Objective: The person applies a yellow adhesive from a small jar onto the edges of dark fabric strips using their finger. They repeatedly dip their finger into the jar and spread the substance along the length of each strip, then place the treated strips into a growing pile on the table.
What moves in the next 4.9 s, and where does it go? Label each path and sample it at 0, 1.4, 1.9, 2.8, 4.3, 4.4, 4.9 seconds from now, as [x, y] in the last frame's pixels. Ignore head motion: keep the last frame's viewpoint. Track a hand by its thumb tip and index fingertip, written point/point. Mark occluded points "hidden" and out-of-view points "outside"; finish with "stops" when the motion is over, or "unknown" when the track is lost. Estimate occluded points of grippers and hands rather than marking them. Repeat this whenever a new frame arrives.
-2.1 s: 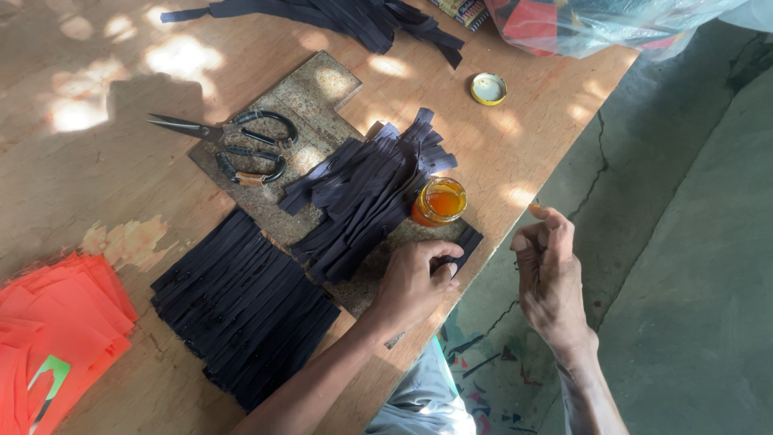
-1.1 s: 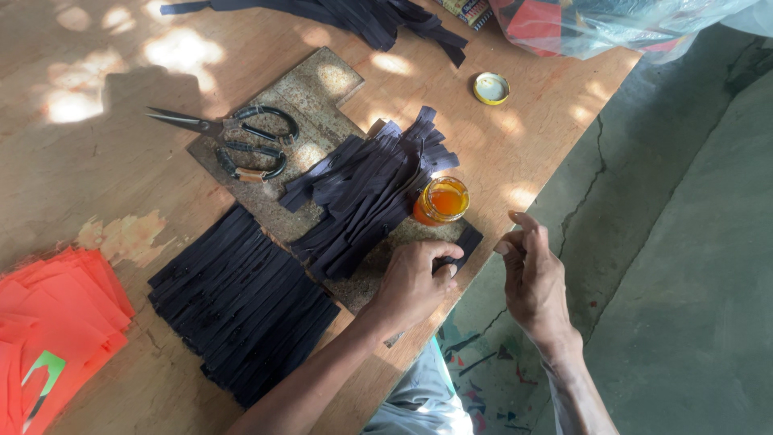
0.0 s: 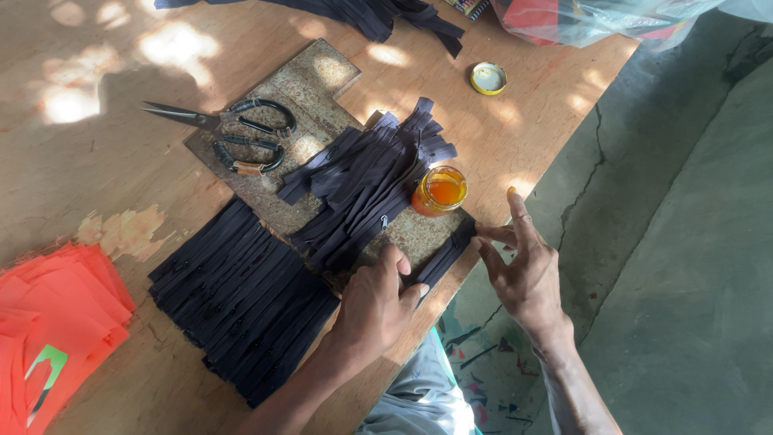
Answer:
dark navy zipper strip: [438, 266] [440, 262] [448, 259] [450, 246] [443, 263] stops
left hand: [425, 287]/[403, 267] [425, 273]/[417, 267] [444, 256]/[453, 239] [448, 256]/[449, 234] [442, 256]/[445, 232] [432, 239]/[444, 221] [451, 247]/[453, 232]
right hand: [477, 248]/[517, 189] [511, 220]/[532, 181] [483, 233]/[503, 179] [459, 218]/[433, 183] [479, 305]/[488, 227] stops

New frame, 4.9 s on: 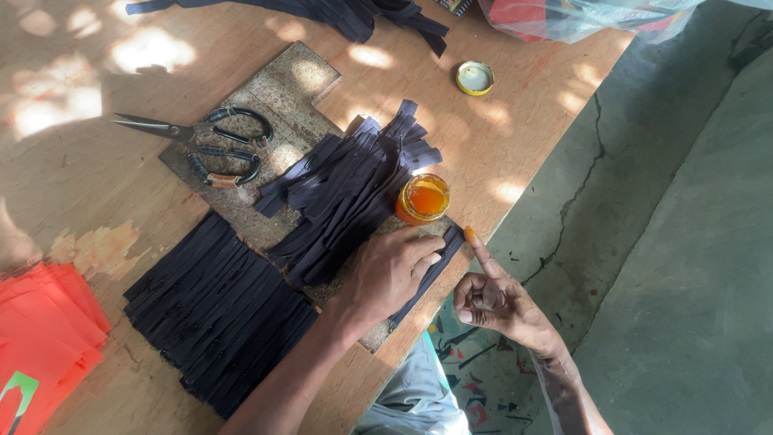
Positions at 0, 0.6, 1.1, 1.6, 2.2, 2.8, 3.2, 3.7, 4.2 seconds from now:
left hand: [435, 257]/[437, 241] [433, 249]/[431, 252] [430, 250]/[426, 250] [430, 249]/[424, 251] [415, 252]/[423, 251] [432, 251]/[431, 251] stops
right hand: [460, 317]/[470, 234] [451, 344]/[453, 271] [437, 332]/[461, 248] [423, 361]/[411, 304] [463, 362]/[396, 323] [460, 363]/[406, 322] [457, 319]/[443, 287] [495, 320]/[446, 281] [481, 324]/[447, 275]

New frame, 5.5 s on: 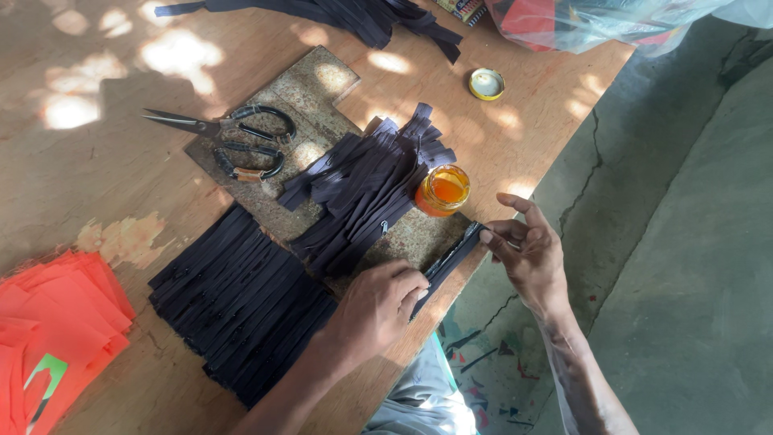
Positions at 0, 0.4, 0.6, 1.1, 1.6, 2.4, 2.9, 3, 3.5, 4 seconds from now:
right hand: [482, 235]/[499, 200] [480, 233]/[504, 195] [478, 231]/[506, 196] [476, 235]/[515, 197] [470, 235]/[454, 187] [472, 228]/[454, 184] [533, 272]/[566, 213] [499, 286]/[512, 219] [468, 311]/[481, 230] [451, 328]/[467, 253]

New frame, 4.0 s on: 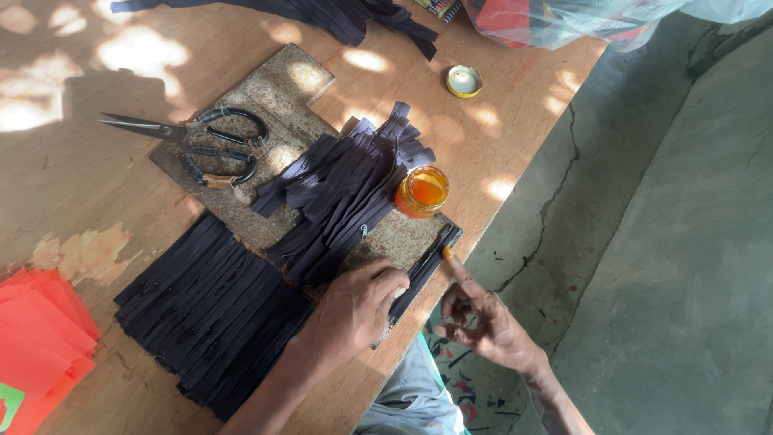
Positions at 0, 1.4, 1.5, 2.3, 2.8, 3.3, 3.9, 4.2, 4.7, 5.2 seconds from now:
dark navy zipper strip: [423, 272] [423, 273] [423, 272] [423, 272] [424, 270] [417, 272] [406, 258] [246, 269] [152, 284] [171, 276]
left hand: [400, 292]/[401, 289] [394, 289]/[400, 284] [398, 290]/[399, 285] [400, 293]/[400, 290] [403, 289]/[400, 287] [408, 292]/[403, 288] [390, 301]/[391, 282] [216, 313]/[229, 298] [110, 316]/[113, 324] [141, 309]/[143, 315]
right hand: [438, 330]/[451, 253] [444, 348]/[415, 308] [443, 348]/[409, 309] [485, 280]/[467, 238] [477, 251]/[498, 210] [456, 233]/[469, 184] [472, 213]/[511, 157] [312, 215]/[325, 159] [213, 234]/[215, 178] [225, 229]/[217, 181]

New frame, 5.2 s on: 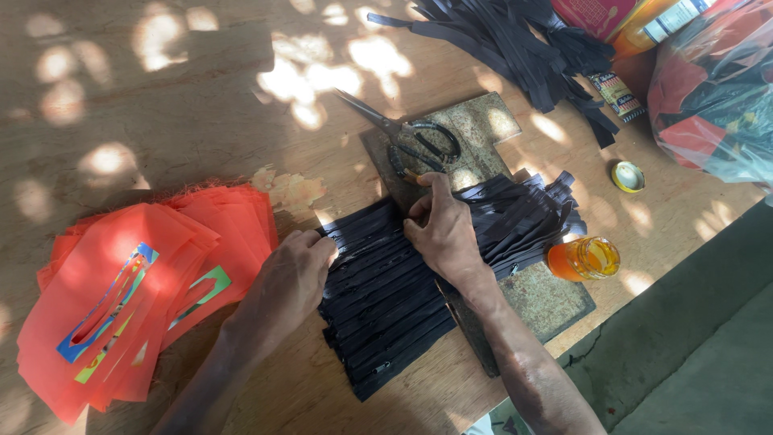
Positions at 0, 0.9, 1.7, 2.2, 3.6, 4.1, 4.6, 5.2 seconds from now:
dark navy zipper strip: hidden hidden [517, 244] [558, 259] [581, 312] [580, 321] [565, 321] [564, 322]
left hand: [331, 260]/[328, 265] [407, 282]/[416, 261] [504, 270]/[509, 260] [521, 291]/[548, 281] [585, 311]/[593, 306] [571, 335]/[580, 295] [544, 346]/[536, 297] [543, 348]/[540, 306]
right hand: [410, 221]/[422, 182] [678, 259]/[720, 236] [662, 307]/[687, 301] [576, 336]/[617, 314] [636, 327]/[657, 305] [616, 318]/[674, 284] [594, 311]/[662, 271] [593, 311]/[661, 272]

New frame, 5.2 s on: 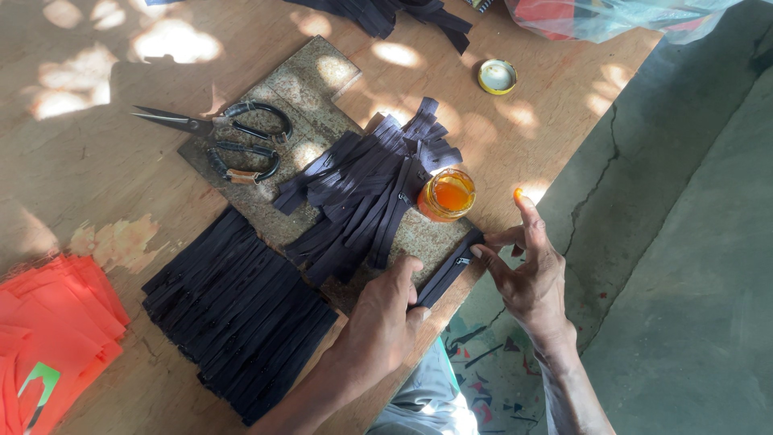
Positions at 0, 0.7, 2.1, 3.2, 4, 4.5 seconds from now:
dark navy zipper strip: [442, 278] [442, 277] [449, 260] [445, 277] stops
left hand: [426, 313]/[417, 268] [420, 315]/[434, 296] [453, 260]/[454, 245] [447, 259]/[453, 250] [446, 255]/[449, 249] [446, 254]/[446, 251]
right hand: [476, 254]/[524, 192] [481, 252]/[523, 194] [470, 233]/[449, 189] [482, 323]/[494, 239] [464, 330]/[481, 252] [458, 327]/[486, 245]

